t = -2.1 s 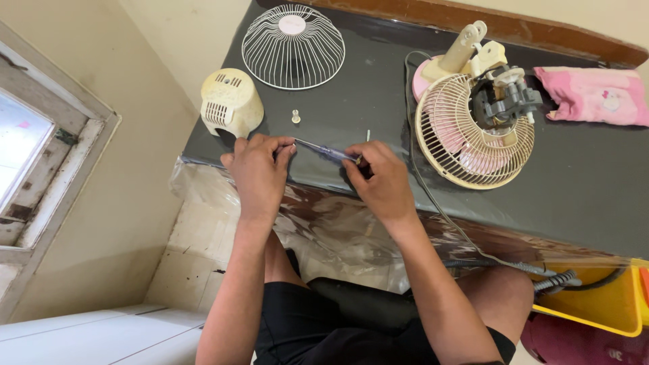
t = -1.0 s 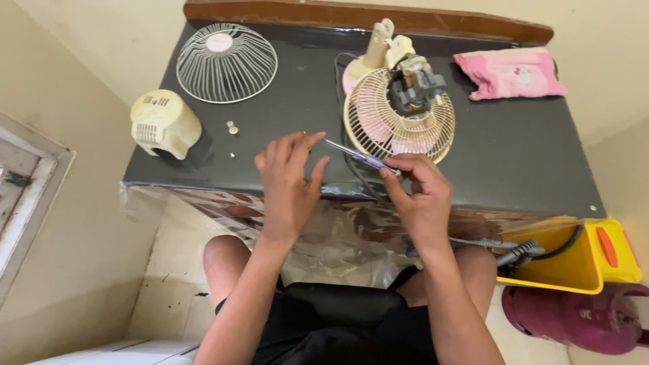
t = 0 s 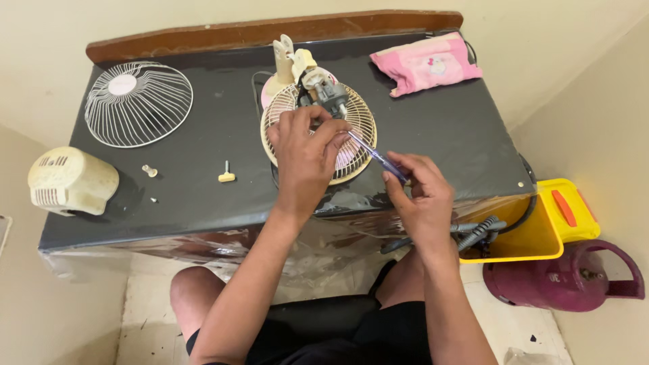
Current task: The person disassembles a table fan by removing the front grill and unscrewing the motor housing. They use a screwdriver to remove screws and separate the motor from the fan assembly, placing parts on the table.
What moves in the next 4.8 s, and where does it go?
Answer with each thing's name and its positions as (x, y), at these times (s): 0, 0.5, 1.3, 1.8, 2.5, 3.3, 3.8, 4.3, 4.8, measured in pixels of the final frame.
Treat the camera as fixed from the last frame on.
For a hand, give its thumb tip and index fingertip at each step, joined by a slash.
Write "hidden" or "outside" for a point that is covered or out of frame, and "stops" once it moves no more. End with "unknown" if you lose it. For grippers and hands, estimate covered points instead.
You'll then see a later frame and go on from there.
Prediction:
blue-handled screwdriver: (379, 158) (383, 148) (375, 139) (362, 137) (373, 135) stops
left hand: (349, 137)/(347, 126) (343, 131)/(335, 107) (335, 118)/(330, 87) (334, 118)/(328, 88) (333, 117)/(328, 88) (341, 115)/(348, 85) (338, 110)/(348, 87) (339, 112)/(346, 82) (327, 116)/(331, 82)
right hand: (385, 175)/(390, 154) (394, 166)/(397, 150) (382, 155)/(386, 141) (377, 151)/(366, 156) (383, 148)/(386, 138) (385, 151)/(392, 142) (384, 150)/(396, 137) (391, 148)/(388, 136) (380, 155)/(387, 143)

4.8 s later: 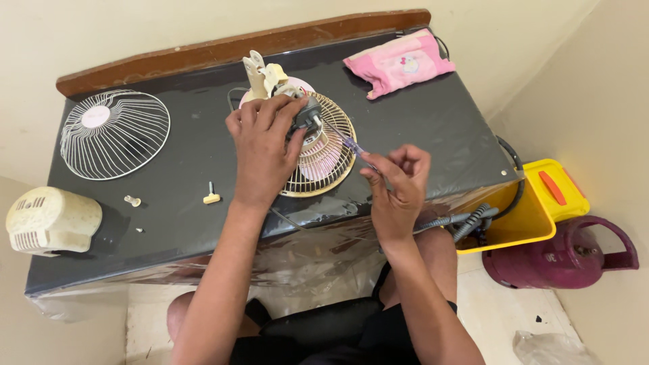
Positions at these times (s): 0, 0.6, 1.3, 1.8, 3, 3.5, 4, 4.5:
left hand: (305, 133)/(304, 100) (304, 135)/(302, 102) (302, 138)/(300, 102) (303, 138)/(301, 105) (306, 139)/(304, 104) (320, 135)/(324, 119) (316, 126)/(319, 111) (315, 125)/(317, 113)
right hand: (362, 169)/(367, 157) (371, 166)/(382, 156) (373, 172)/(376, 159) (374, 169)/(383, 154) (376, 176)/(376, 166) (373, 175)/(376, 167) (375, 173)/(376, 160) (372, 169)/(379, 154)

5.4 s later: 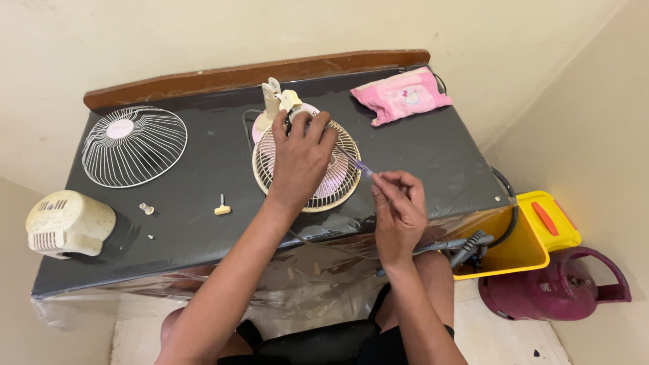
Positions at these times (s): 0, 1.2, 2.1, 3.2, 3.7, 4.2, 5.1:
blue-handled screwdriver: (363, 167) (384, 192) (246, 218) (208, 223) (191, 229) (205, 225) (277, 228)
small metal screw: hidden (340, 175) hidden hidden (162, 232) (157, 236) (166, 237)
left hand: (327, 148)/(331, 131) (339, 178)/(336, 168) (209, 227)/(206, 215) (158, 236)/(153, 228) (160, 238)/(155, 231) (155, 240)/(147, 229) (243, 228)/(238, 220)
right hand: (373, 187)/(376, 175) (408, 201)/(415, 195) (274, 216)/(270, 203) (239, 220)/(237, 209) (220, 226)/(215, 215) (233, 222)/(233, 211) (300, 231)/(296, 219)

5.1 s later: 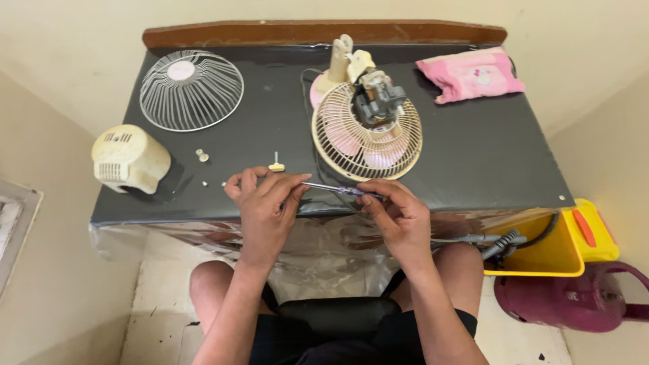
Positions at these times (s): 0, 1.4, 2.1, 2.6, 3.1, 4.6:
blue-handled screwdriver: (345, 190) (453, 169) (469, 182) (468, 178) (476, 168) (476, 168)
left hand: (308, 186)/(305, 176) (417, 185)/(428, 166) (449, 182)/(454, 173) (393, 176)/(403, 161) (354, 122)/(360, 96) (366, 111)/(377, 83)
right hand: (364, 198)/(361, 185) (469, 181)/(475, 169) (485, 188)/(487, 176) (476, 186)/(481, 171) (402, 134)/(419, 109) (377, 109)/(402, 88)

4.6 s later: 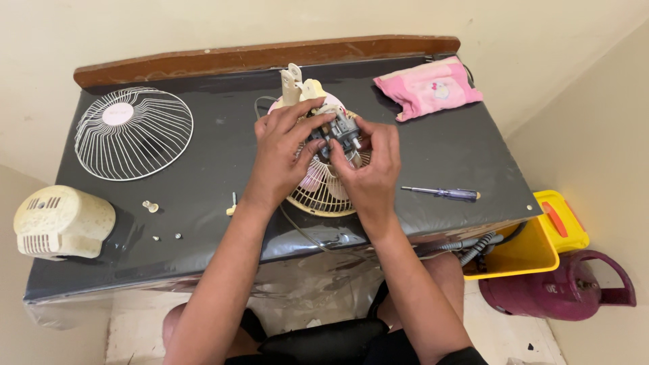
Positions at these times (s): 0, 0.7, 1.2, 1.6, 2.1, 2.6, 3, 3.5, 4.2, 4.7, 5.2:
table fan body with motor: (322, 152) (321, 155) (320, 156) (319, 158) (329, 158) (340, 150) stops
small white plastic gear: hidden hidden hidden hidden (333, 114) (333, 114) (333, 114) (343, 113) stops
left hand: (323, 146)/(330, 117) (313, 140)/(326, 113) (319, 136)/(326, 113) (321, 128)/(322, 113) (301, 126)/(309, 100) (282, 124)/(274, 85) (308, 130)/(306, 100) (345, 135)/(347, 96) (340, 132)/(351, 101) (345, 128)/(352, 104) (346, 129)/(345, 97)
right hand: (334, 144)/(358, 120) (323, 144)/(349, 114) (328, 135)/(352, 117) (328, 140)/(345, 118) (344, 141)/(352, 116) (359, 124)/(360, 103) (355, 130)/(363, 98) (357, 134)/(365, 98) (367, 135)/(374, 103) (354, 130)/(359, 110) (359, 132)/(376, 107)

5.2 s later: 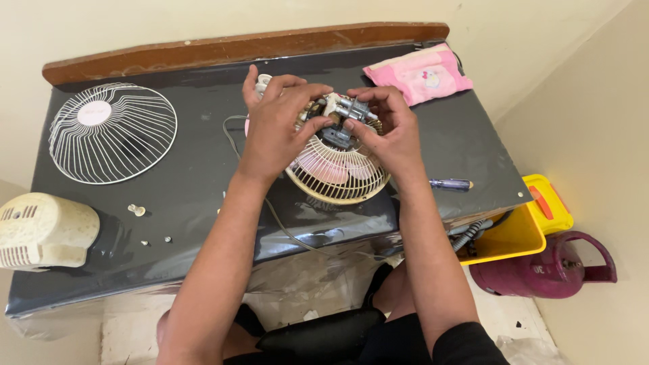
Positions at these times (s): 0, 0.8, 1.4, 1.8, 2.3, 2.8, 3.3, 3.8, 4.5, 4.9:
table fan body with motor: (331, 145) (332, 142) (334, 144) (332, 144) (330, 146) (328, 144) (326, 146) (324, 143) (324, 138) (329, 129)
small white plastic gear: (331, 104) (332, 101) (331, 103) (320, 99) (312, 118) (298, 141) (297, 145) (302, 146) stops
left hand: (333, 122)/(331, 90) (328, 119)/(325, 93) (327, 120)/(325, 95) (320, 117)/(315, 93) (309, 130)/(305, 107) (296, 151)/(288, 132) (295, 156)/(293, 126) (285, 111)/(287, 79) (286, 105)/(284, 87) (282, 106)/(279, 89)
right hand: (346, 125)/(362, 98) (349, 123)/(360, 100) (349, 124)/(361, 104) (350, 123)/(362, 104) (348, 122)/(361, 104) (347, 120)/(359, 100) (345, 121)/(358, 100) (342, 128)/(357, 93) (340, 126)/(351, 88) (343, 121)/(349, 81)

